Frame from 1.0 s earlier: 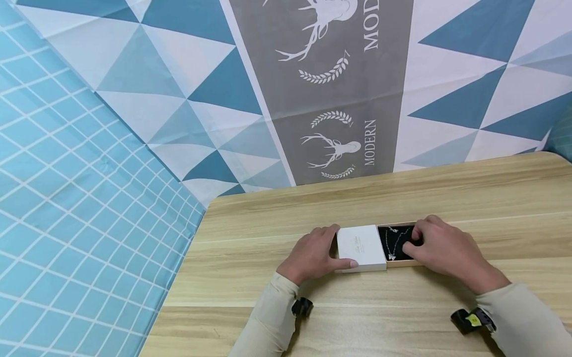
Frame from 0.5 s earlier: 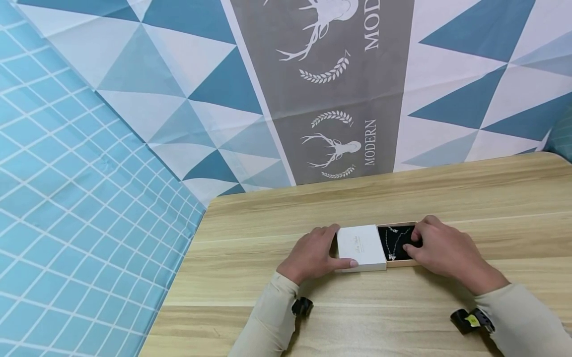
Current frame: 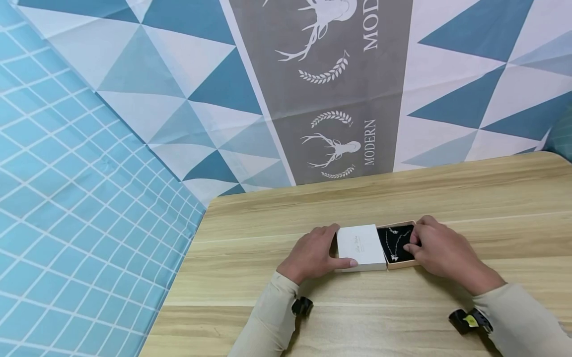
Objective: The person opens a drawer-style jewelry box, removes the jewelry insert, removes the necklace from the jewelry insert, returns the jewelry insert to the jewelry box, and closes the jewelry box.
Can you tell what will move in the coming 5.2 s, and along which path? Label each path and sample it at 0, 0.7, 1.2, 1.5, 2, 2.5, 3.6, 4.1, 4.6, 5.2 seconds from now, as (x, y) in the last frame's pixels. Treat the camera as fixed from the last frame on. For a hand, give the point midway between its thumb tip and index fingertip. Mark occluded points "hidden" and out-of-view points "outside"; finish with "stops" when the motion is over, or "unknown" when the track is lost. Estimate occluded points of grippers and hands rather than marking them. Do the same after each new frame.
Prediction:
black foam jewelry insert: (399, 243) (398, 238) (400, 233) (401, 229) (401, 225) (399, 224) (395, 222) (393, 222) stops
silver pendant necklace: (395, 246) (395, 241) (394, 231) (395, 227) (396, 225) (392, 224) (389, 224) (388, 224) (388, 222) (383, 223)
right hand: (408, 252) (409, 244) (411, 234) (412, 230) (412, 225) (408, 224) (408, 224) (408, 224) (411, 224) (406, 225)

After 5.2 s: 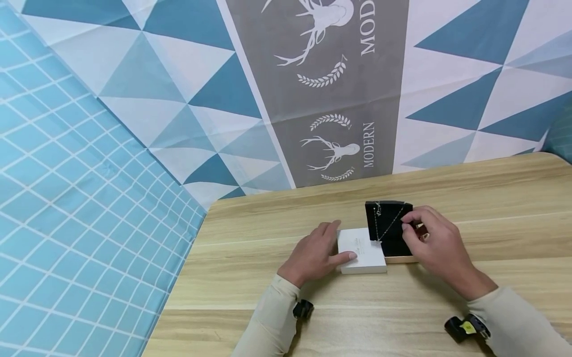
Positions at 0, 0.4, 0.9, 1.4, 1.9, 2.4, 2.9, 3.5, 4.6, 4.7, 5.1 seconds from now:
black foam jewelry insert: (388, 222) (386, 221) (384, 220) (381, 222) (381, 222) (381, 220) (380, 219) (376, 221) (372, 224) stops
silver pendant necklace: (382, 225) (379, 225) (377, 224) (373, 227) (373, 226) (371, 225) (372, 225) (372, 227) (368, 230) stops
left hand: (344, 238) (346, 238) (349, 243) (360, 250) (363, 251) (363, 245) (366, 245) (371, 245) (377, 251) stops
right hand: (405, 227) (402, 226) (401, 226) (398, 228) (398, 229) (397, 229) (396, 229) (392, 232) (387, 235) stops

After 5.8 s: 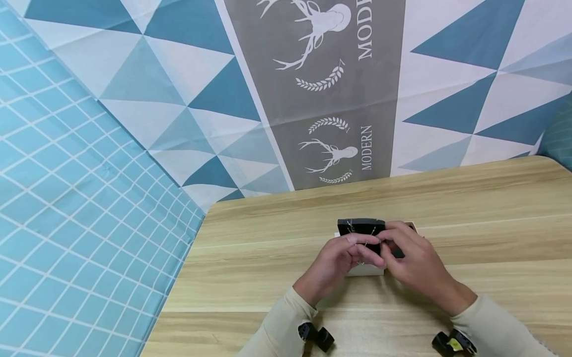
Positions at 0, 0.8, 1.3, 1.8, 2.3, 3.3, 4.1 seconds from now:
black foam jewelry insert: (363, 232) (364, 240) (366, 243) (367, 244) (366, 244) stops
silver pendant necklace: (359, 234) (352, 233) hidden hidden hidden (347, 233) (344, 232)
left hand: (367, 242) (365, 238) (366, 237) (364, 233) (359, 230) (352, 226) (351, 227)

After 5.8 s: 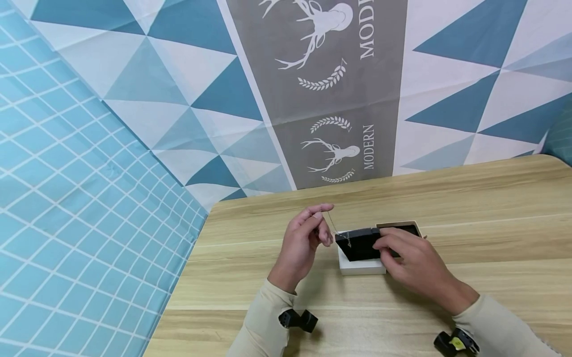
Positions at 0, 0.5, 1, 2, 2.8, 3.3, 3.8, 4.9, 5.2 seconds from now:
silver pendant necklace: (333, 225) (328, 224) (322, 222) (315, 221) (304, 215) (308, 215) (316, 221) (314, 231) (315, 232)
left hand: (323, 210) (313, 207) (300, 204) (289, 204) (284, 201) (297, 204) (301, 209) (307, 219) (307, 221)

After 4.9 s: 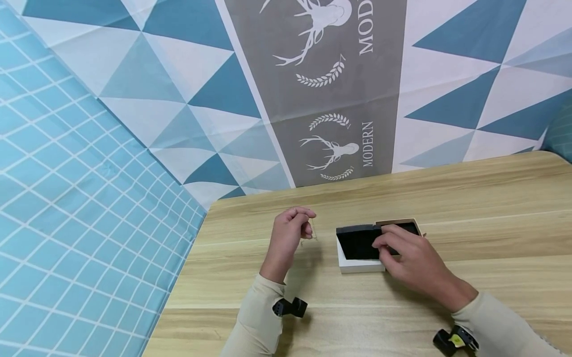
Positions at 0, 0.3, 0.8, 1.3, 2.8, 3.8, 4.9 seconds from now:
silver pendant necklace: (313, 229) (314, 230) (316, 234) (317, 238) (315, 242) (316, 244) (316, 247)
left hand: (306, 217) (306, 219) (307, 223) (308, 231) (301, 237) (306, 239) (308, 240)

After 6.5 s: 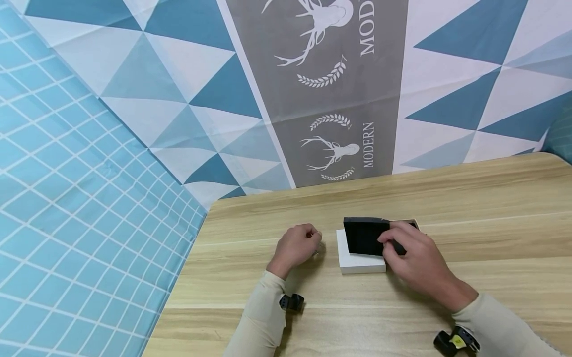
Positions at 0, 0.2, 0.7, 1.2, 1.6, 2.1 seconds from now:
black foam jewelry insert: (367, 236) (370, 234) (375, 231) (376, 231) (378, 230) (381, 229)
left hand: (316, 239) (317, 239) (322, 242) (327, 246) (328, 248) (330, 249)
right hand: (383, 246) (384, 243) (389, 240) (391, 239) (393, 237) (397, 234)

